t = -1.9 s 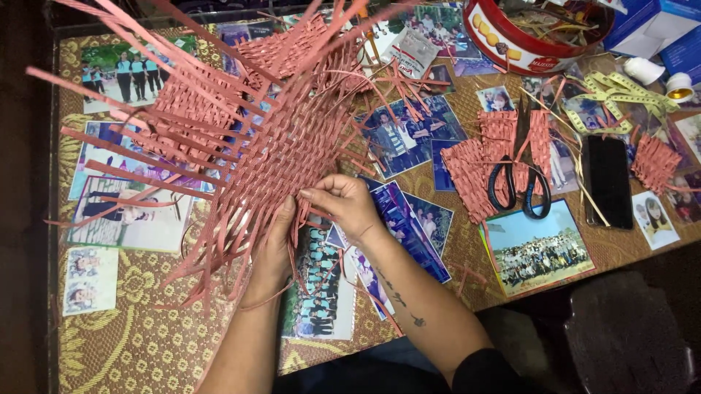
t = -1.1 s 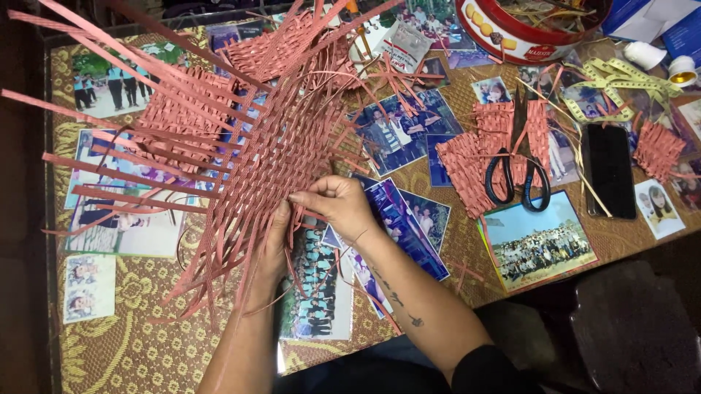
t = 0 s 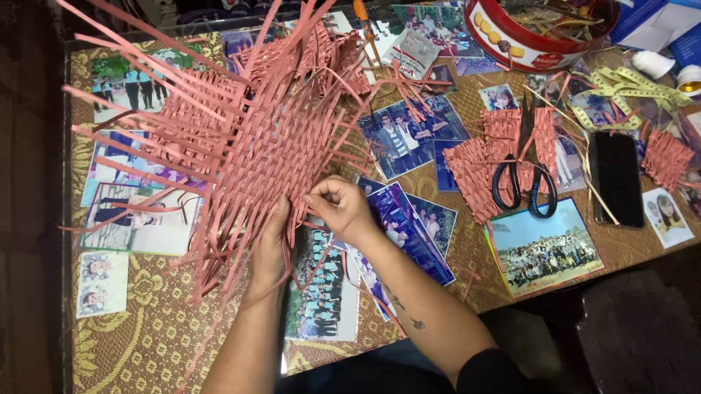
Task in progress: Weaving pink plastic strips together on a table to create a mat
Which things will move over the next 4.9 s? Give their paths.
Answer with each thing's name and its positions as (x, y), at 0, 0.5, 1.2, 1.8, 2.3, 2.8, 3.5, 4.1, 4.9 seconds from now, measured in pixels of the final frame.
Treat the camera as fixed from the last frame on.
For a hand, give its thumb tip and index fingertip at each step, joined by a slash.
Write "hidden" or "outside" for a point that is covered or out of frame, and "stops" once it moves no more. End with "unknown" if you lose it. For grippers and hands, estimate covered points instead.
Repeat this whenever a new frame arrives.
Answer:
left hand: (287, 208)/(287, 198) (288, 206)/(287, 193) (294, 205)/(302, 190) (294, 200)/(293, 182) (312, 196)/(303, 179) (308, 191)/(303, 180) (303, 180)/(294, 178) (289, 203)/(272, 198) (289, 196)/(272, 185)

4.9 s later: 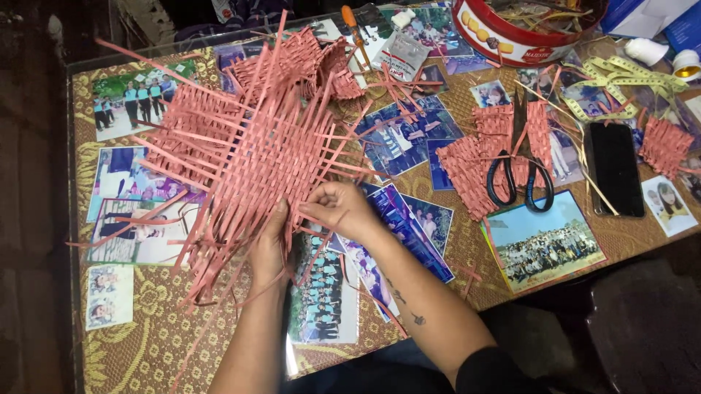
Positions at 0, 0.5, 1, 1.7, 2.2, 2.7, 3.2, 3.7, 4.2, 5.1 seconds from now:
unfinished pink woven mat with long loose strips: (272, 164) (272, 210) (291, 236) (296, 254) (296, 252) (293, 247) (295, 251) stops
left hand: (285, 205)/(269, 194) (299, 329)/(318, 293) unknown
right hand: (300, 208)/(303, 203) (315, 227)/(317, 226) (337, 250)/(335, 244) (337, 267)/(339, 268) (335, 268)/(338, 268) (355, 262)/(353, 262) (347, 265)/(350, 265) (354, 268)/(358, 266) (324, 264)/(320, 267) (341, 275)/(341, 267)

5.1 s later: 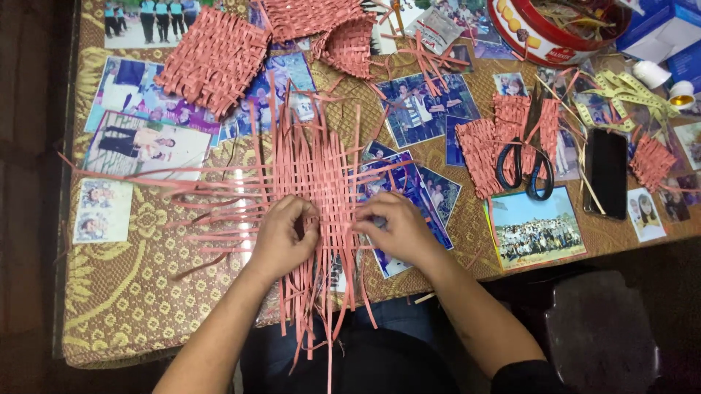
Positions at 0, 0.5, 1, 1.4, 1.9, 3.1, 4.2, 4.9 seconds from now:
unfinished pink woven mat with long loose strips: (312, 202) (316, 204) (316, 206) (316, 207) (319, 202) (329, 178) (326, 176) (333, 173)
left hand: (314, 228)/(313, 217) (323, 232)/(324, 223) (318, 228)/(318, 223) (271, 326)/(272, 324) (279, 270)/(276, 269) (348, 211)/(336, 199) (346, 217)/(334, 204) (353, 217)/(342, 202)
right hand: (356, 228)/(356, 220) (371, 225)/(380, 229) (350, 228)/(348, 222) (346, 241)/(363, 229) (356, 224)/(360, 223) (357, 215)/(354, 209) stops

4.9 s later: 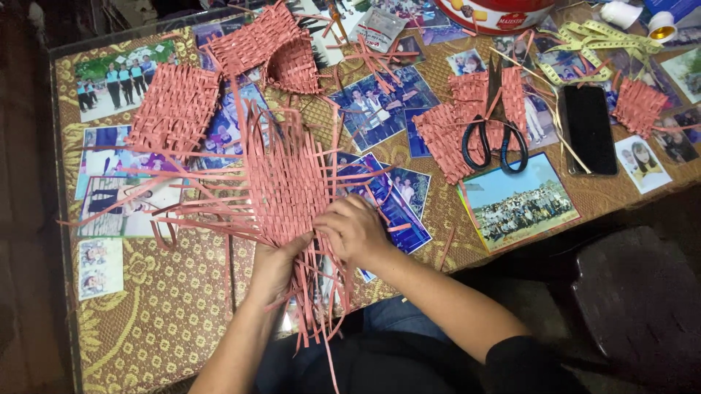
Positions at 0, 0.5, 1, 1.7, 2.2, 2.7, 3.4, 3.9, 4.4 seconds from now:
right hand: (320, 223)/(317, 223) (342, 222)/(339, 216) (338, 221)/(337, 221) (333, 224)/(334, 223) (316, 228)/(320, 220) (349, 224)/(353, 218) (347, 227)/(346, 227) (342, 227)/(344, 228) (309, 226)/(311, 218)

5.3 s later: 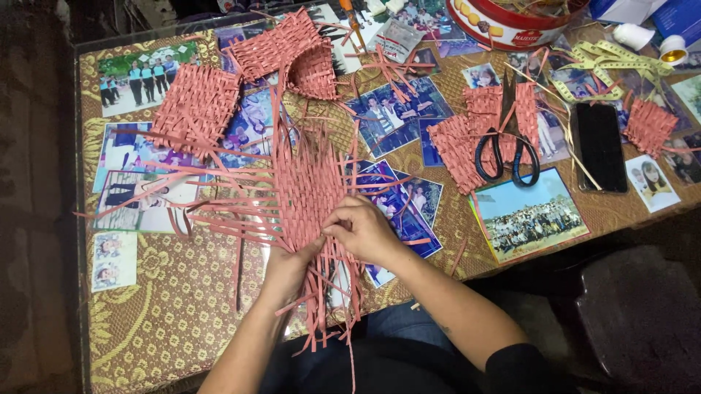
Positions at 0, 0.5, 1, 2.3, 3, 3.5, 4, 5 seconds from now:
unfinished pink woven mat with long loose strips: (311, 198) (317, 201) (310, 197) (303, 197) (301, 197) (308, 207) stops
left hand: (326, 239)/(313, 225) (326, 243)/(314, 232) (328, 237)/(316, 224) (321, 239)/(311, 225) (308, 246)/(304, 238) (310, 252)/(295, 274) (302, 241)/(306, 233) (298, 242)/(306, 237)
right hand: (328, 230)/(327, 226) (363, 237)/(366, 233) (360, 230)/(360, 231) (351, 228)/(352, 229) (349, 227)/(349, 228) (353, 236)/(354, 233) (356, 237)/(356, 232) (351, 236)/(353, 233)

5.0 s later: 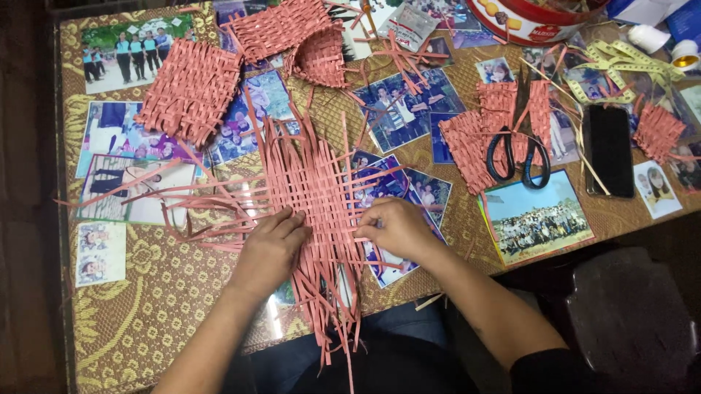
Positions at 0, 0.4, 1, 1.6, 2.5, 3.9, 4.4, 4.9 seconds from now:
left hand: (303, 237)/(310, 232) (308, 236)/(311, 231) (309, 237)/(310, 231) (299, 239)/(303, 231) (295, 240)/(292, 232) (299, 233)/(288, 230) (306, 236)/(297, 230) (305, 238)/(289, 239)

